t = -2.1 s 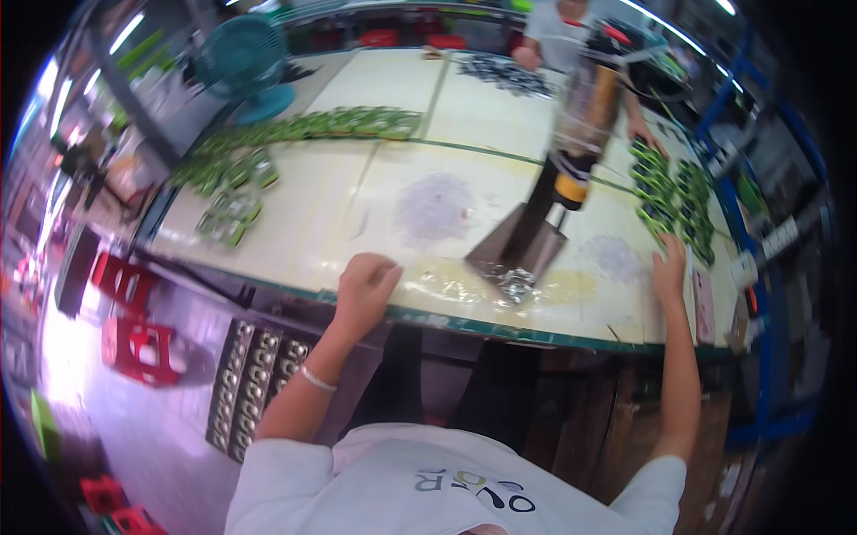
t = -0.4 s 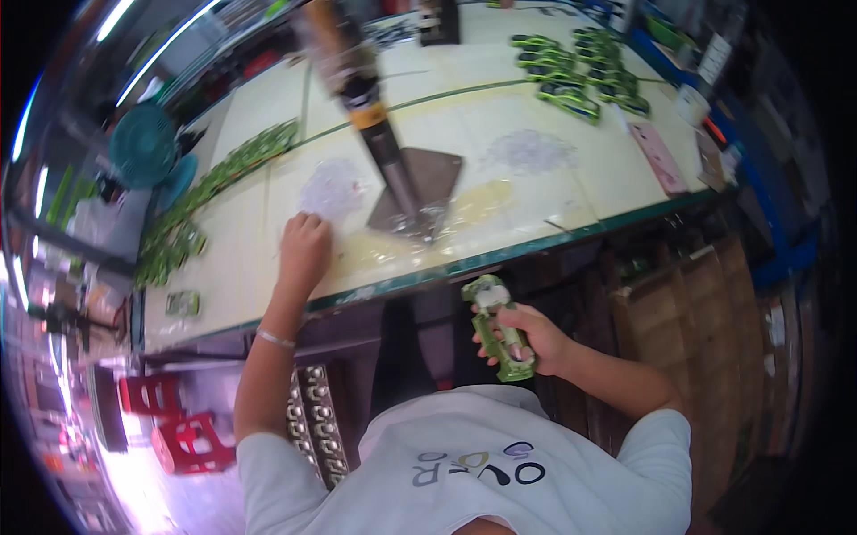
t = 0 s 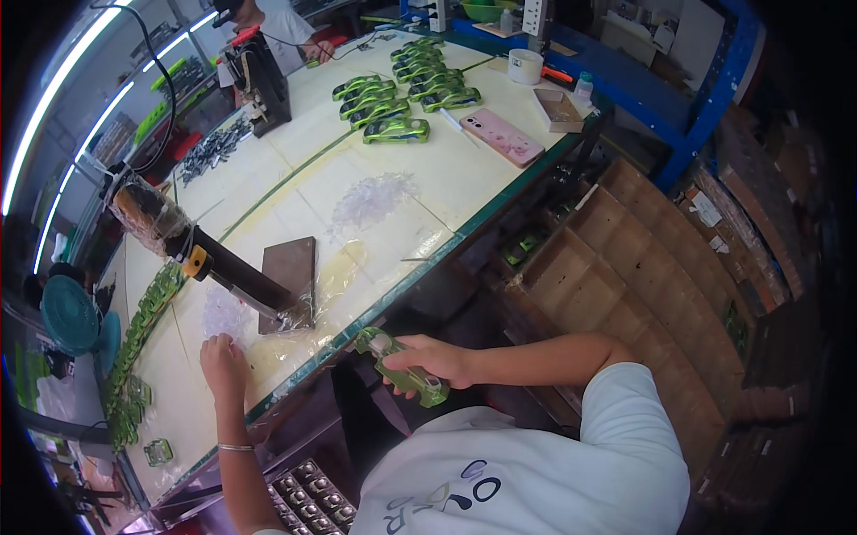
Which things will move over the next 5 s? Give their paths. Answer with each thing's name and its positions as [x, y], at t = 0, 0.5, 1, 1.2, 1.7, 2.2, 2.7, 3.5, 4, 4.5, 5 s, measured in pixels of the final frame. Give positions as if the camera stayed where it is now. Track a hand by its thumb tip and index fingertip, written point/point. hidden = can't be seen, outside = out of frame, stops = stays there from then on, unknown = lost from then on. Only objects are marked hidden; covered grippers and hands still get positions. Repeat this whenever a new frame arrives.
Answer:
green toy car shell: [402, 366] [402, 365] [407, 344] [405, 354] [406, 359] [406, 358] [405, 358] [406, 358] [405, 359] [404, 362] [403, 368]
left hand: [231, 348]/[230, 344] [218, 358]/[221, 356] [316, 401]/[308, 375] [340, 398]/[334, 371] [373, 399]/[359, 376] [374, 400]/[358, 377] [373, 401]/[357, 376] [387, 399]/[356, 368] [376, 397]/[357, 379] [369, 400]/[358, 383] [363, 408]/[355, 393]
right hand: [385, 360]/[386, 368] [388, 359]/[380, 363] [405, 385]/[383, 323] [410, 393]/[381, 333] [411, 389]/[378, 339] [412, 382]/[379, 339] [412, 379]/[379, 339] [411, 380]/[379, 337] [411, 381]/[378, 339] [412, 381]/[378, 341] [413, 386]/[375, 349]

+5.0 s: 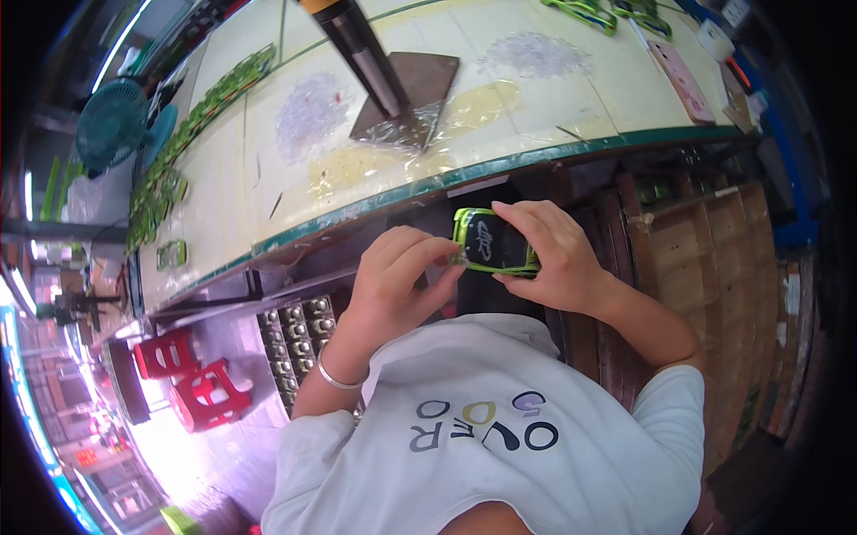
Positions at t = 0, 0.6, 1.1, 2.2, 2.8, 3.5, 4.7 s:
green toy car shell: [494, 242] [513, 232] [503, 272] [483, 317] [505, 326] [502, 318] [468, 297]
left hand: [448, 268]/[452, 247] [412, 286]/[412, 276] [388, 300]/[390, 299] [392, 327]/[395, 328] [277, 245]/[266, 243] [332, 145]/[334, 137] [322, 132]/[320, 131]
right hand: [509, 268]/[500, 206] [516, 266]/[506, 200] [498, 298]/[489, 236] [476, 341]/[470, 276] [494, 348]/[495, 285] [487, 345]/[502, 288] [461, 331]/[475, 274]

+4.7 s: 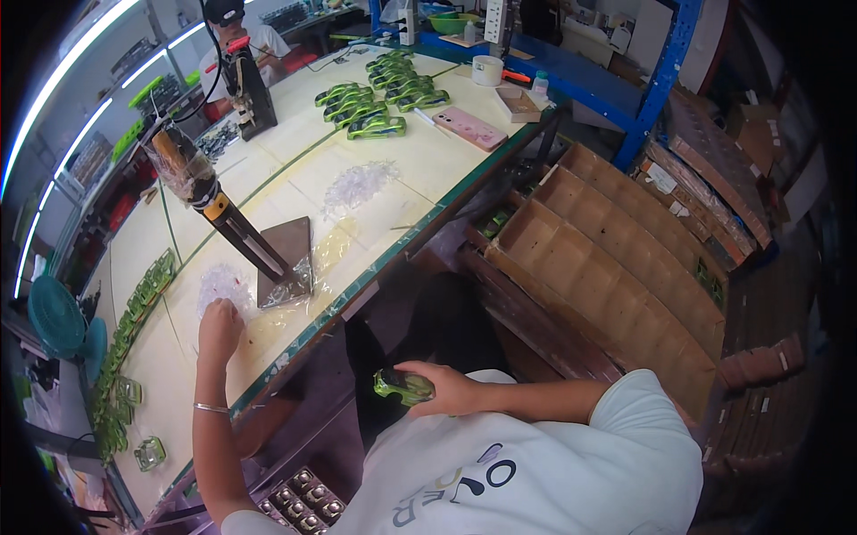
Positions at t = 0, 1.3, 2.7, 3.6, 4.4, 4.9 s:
green toy car shell: [403, 387] [407, 387] [409, 354] [404, 358] [385, 382] [375, 416]
left hand: [234, 315]/[232, 315] [227, 313]/[226, 311] [348, 392]/[342, 371] [391, 389]/[375, 368] [336, 381]/[350, 366] [325, 412]/[339, 398]
right hand: [414, 413]/[398, 367] [416, 414]/[401, 370] [423, 383]/[402, 325] [422, 377]/[398, 329] [381, 369]/[373, 332] [402, 172]/[407, 172]

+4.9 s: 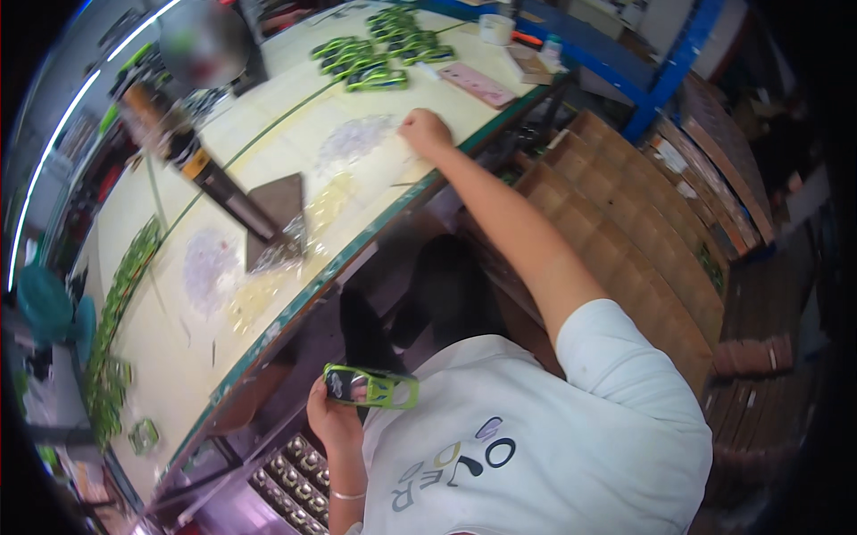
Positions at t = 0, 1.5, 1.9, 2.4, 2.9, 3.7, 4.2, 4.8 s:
green toy car shell: [371, 388] [398, 365] [403, 359] [408, 359] [381, 330] [359, 287] [325, 247] [318, 242]
left hand: [319, 385]/[333, 370] [369, 356]/[384, 346] [383, 354]/[392, 341] [393, 358]/[398, 343] [337, 338]/[357, 317] [338, 324]/[323, 265] [293, 277]/[293, 227] [274, 257]/[295, 231]
right hand: [401, 129]/[406, 129] [410, 195]/[412, 198] [402, 335]/[404, 332] [413, 348]/[406, 329] [391, 365]/[355, 341] [351, 252]/[321, 272] [317, 212]/[286, 232] [315, 200]/[277, 228]

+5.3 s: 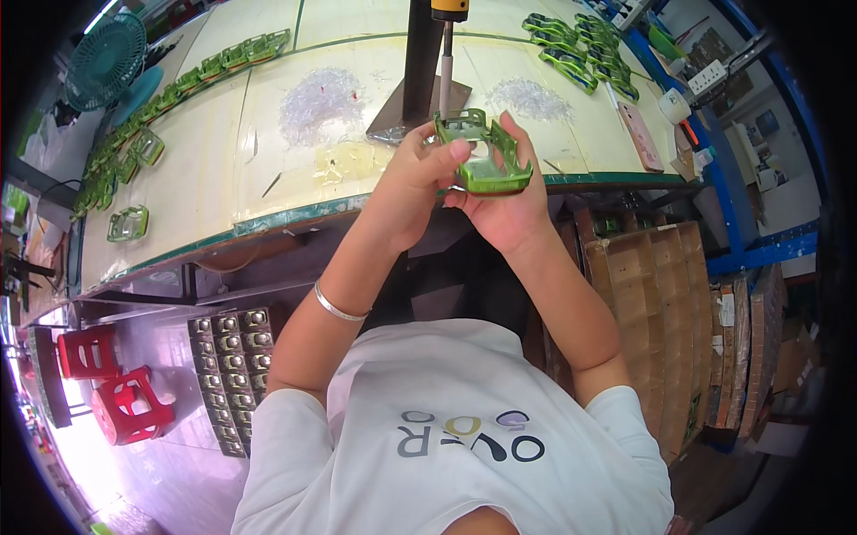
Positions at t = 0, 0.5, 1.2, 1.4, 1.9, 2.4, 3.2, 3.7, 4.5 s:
green toy car shell: [483, 152] [482, 158] [490, 152] [490, 149] [479, 163] [585, 76] [569, 76] stops
smartphone in pink case: [640, 135] [640, 135] [640, 135] [640, 135] [640, 135] [640, 135] [639, 133] [690, 153] [679, 167]
left hand: [467, 140]/[460, 125] [466, 212]/[416, 137] [482, 225]/[424, 137] [487, 223]/[425, 133] [456, 212]/[421, 149] [315, 169]/[306, 160] [305, 176]/[301, 176] [303, 176]/[299, 176] [299, 175]/[294, 177]
right hand: [509, 118]/[458, 126] [495, 122]/[442, 139] [502, 117]/[447, 135] [503, 116]/[449, 135] [492, 130]/[451, 148] [589, 96]/[591, 84] [618, 134]/[632, 131] [697, 161]/[677, 133] [687, 176]/[666, 145]

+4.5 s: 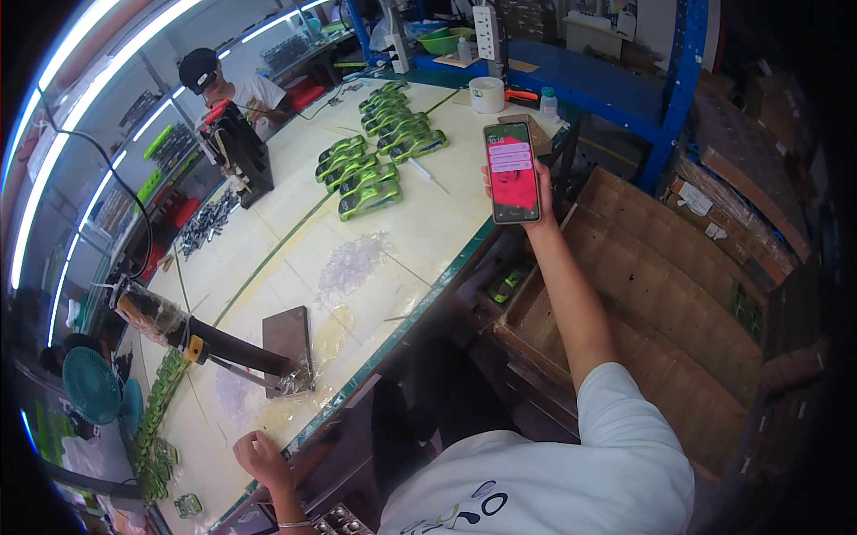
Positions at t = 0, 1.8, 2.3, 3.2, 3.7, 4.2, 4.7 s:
green toy car shell: [188, 506] [188, 506] [188, 506] [194, 500] [331, 483] [379, 448] [363, 416]
smartphone in pink case: [512, 173] [474, 170] [474, 170] [474, 170] [474, 170] [474, 170] hidden
left hand: [259, 436]/[259, 438] [266, 414]/[265, 418] [255, 421]/[258, 426] [213, 492]/[210, 491] [293, 451]/[285, 445] [263, 398]/[264, 398] [298, 454]/[290, 440]

